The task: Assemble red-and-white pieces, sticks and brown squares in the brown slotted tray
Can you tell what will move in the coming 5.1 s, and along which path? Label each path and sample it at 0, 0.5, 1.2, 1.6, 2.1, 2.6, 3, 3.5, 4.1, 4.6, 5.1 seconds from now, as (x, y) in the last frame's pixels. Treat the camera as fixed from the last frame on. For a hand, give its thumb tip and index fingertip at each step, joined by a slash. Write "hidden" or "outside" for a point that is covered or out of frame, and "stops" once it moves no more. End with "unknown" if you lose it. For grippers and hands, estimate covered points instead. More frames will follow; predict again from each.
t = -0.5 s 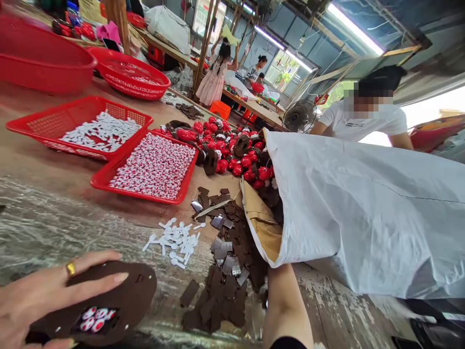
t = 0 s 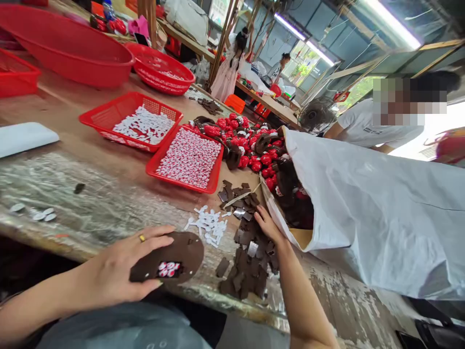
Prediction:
brown oval slotted tray: (169, 259) (156, 264) (156, 265) (154, 267) (155, 267) (157, 267) (153, 267) (154, 266) (160, 265) (158, 266) (155, 263)
small brown square cover: hidden hidden hidden hidden hidden hidden hidden hidden (224, 257) (203, 263) (151, 279)
left hand: (150, 270)/(171, 244) (137, 276)/(146, 261) (139, 276)/(146, 261) (135, 276)/(143, 262) (135, 277)/(145, 262) (137, 279)/(147, 263) (138, 275)/(145, 261) (143, 272)/(150, 256) (141, 279)/(148, 259) (136, 280)/(145, 256) (142, 287)/(132, 268)
right hand: (253, 213)/(255, 207) (242, 236)/(239, 228) (234, 233)/(232, 231) (246, 213)/(244, 212) (235, 214)/(235, 206) (225, 203)/(225, 199) (220, 218)/(219, 217) (299, 301)/(300, 297) (232, 259)/(234, 258) (204, 265)/(200, 265) (163, 290)/(150, 281)

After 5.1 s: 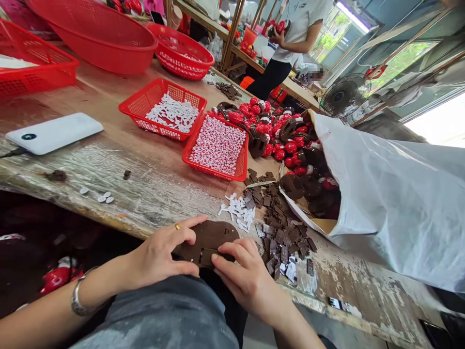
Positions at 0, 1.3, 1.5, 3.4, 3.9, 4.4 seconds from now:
brown oval slotted tray: (206, 244) (165, 216) (196, 237) hidden hidden hidden
left hand: (196, 263)/(188, 247) (151, 231)/(154, 217) (192, 253)/(198, 238) (200, 253)/(203, 222) unknown
right hand: (220, 267)/(209, 259) (253, 199)/(245, 188) (212, 228)/(209, 209) (219, 200)/(218, 203) (219, 158)/(219, 158) (234, 150)/(235, 153)

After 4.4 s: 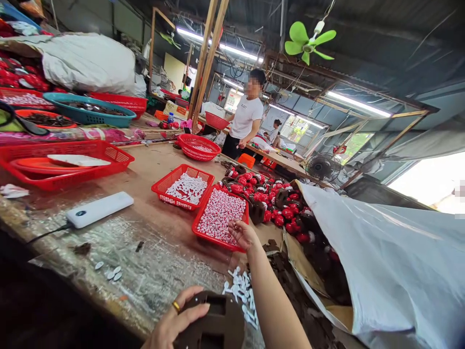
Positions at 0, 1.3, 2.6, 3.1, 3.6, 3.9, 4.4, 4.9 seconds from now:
brown oval slotted tray: hidden hidden (209, 328) (196, 327) (191, 332) (199, 339) (200, 343) (202, 348)
bunch of red-and-white pieces: hidden hidden (216, 308) (211, 321) (199, 346) outside outside outside
right hand: (233, 219)/(234, 222) (235, 228)/(239, 232) (227, 312)/(220, 295) outside/(216, 323) (230, 332)/(229, 296) (228, 238)/(229, 231) (235, 223)/(235, 225) (232, 215)/(234, 220)

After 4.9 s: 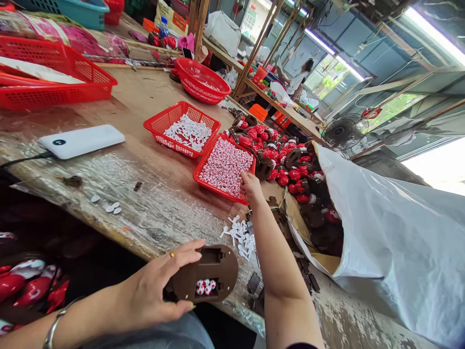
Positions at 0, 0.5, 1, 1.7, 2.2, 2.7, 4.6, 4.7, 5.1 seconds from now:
brown oval slotted tray: (205, 274) (201, 268) (206, 269) (208, 274) (204, 274) (200, 273) hidden (215, 269) (209, 278)
bunch of red-and-white pieces: (206, 287) (207, 279) (207, 282) (208, 287) (207, 286) (203, 287) hidden (214, 281) (209, 290)
bunch of red-and-white pieces: (243, 184) (230, 209) (208, 251) (212, 256) (207, 254) (202, 257) hidden hidden (209, 260)
small white plastic stick: hidden hidden hidden (264, 267) (211, 252) (215, 255) hidden (222, 252) (217, 256)
left hand: (179, 292)/(199, 257) (184, 282)/(196, 232) (183, 286)/(194, 228) (185, 290)/(205, 241) (184, 288)/(200, 253) (184, 287)/(195, 252) unknown
right hand: (241, 168)/(242, 173) (198, 249)/(190, 238) (236, 246)/(230, 231) (249, 255)/(244, 253) (211, 280)/(207, 261) (223, 279)/(215, 266) unknown

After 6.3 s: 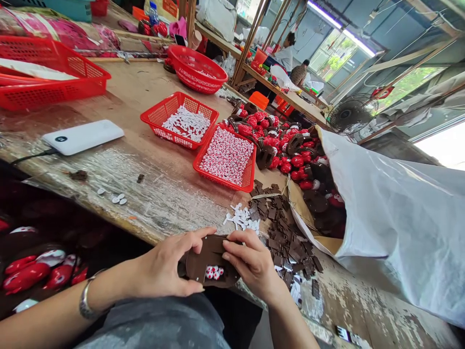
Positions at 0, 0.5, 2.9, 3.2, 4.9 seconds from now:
brown oval slotted tray: (212, 262) (212, 259) (211, 258) (215, 260) (212, 245)
left hand: (191, 278)/(195, 256) (191, 276)/(198, 250) (207, 297)/(206, 253) (196, 280)/(200, 252) (212, 286)/(227, 246)
right hand: (227, 255)/(218, 246) (225, 254)/(227, 238) (223, 239)/(222, 245) (223, 240)/(224, 246) unknown

